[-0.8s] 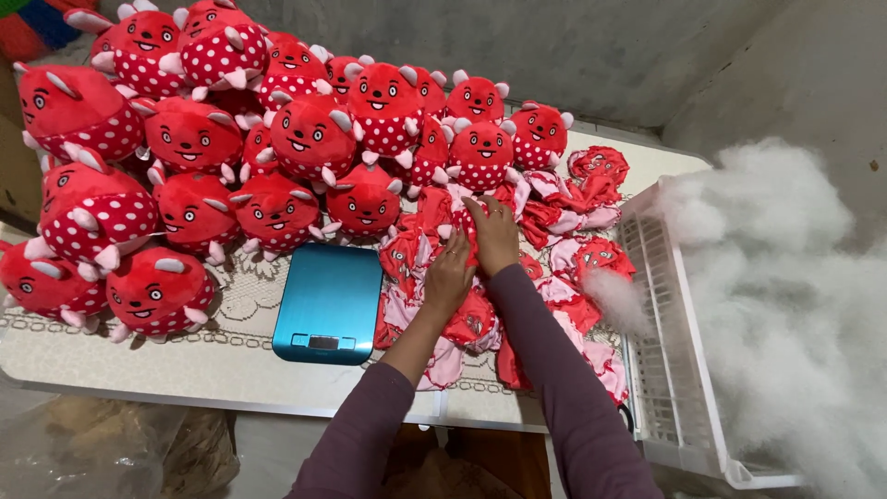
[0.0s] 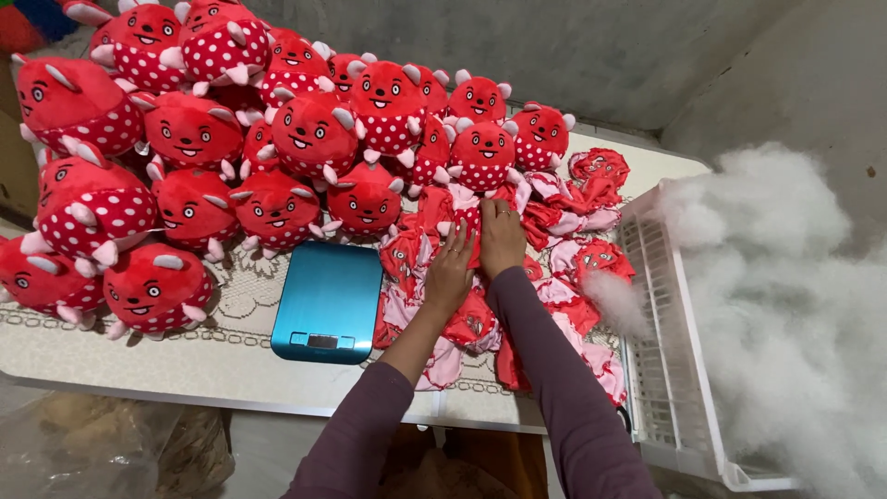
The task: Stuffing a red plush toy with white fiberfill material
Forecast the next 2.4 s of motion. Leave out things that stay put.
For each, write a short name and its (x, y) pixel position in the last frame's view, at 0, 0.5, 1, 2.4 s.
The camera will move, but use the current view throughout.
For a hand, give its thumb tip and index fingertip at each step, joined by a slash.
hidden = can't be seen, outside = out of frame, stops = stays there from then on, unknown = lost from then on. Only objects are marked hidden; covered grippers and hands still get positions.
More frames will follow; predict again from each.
right hand: (488, 228)/(484, 203) (495, 258)/(479, 230) (485, 229)/(471, 203) (487, 251)/(482, 244)

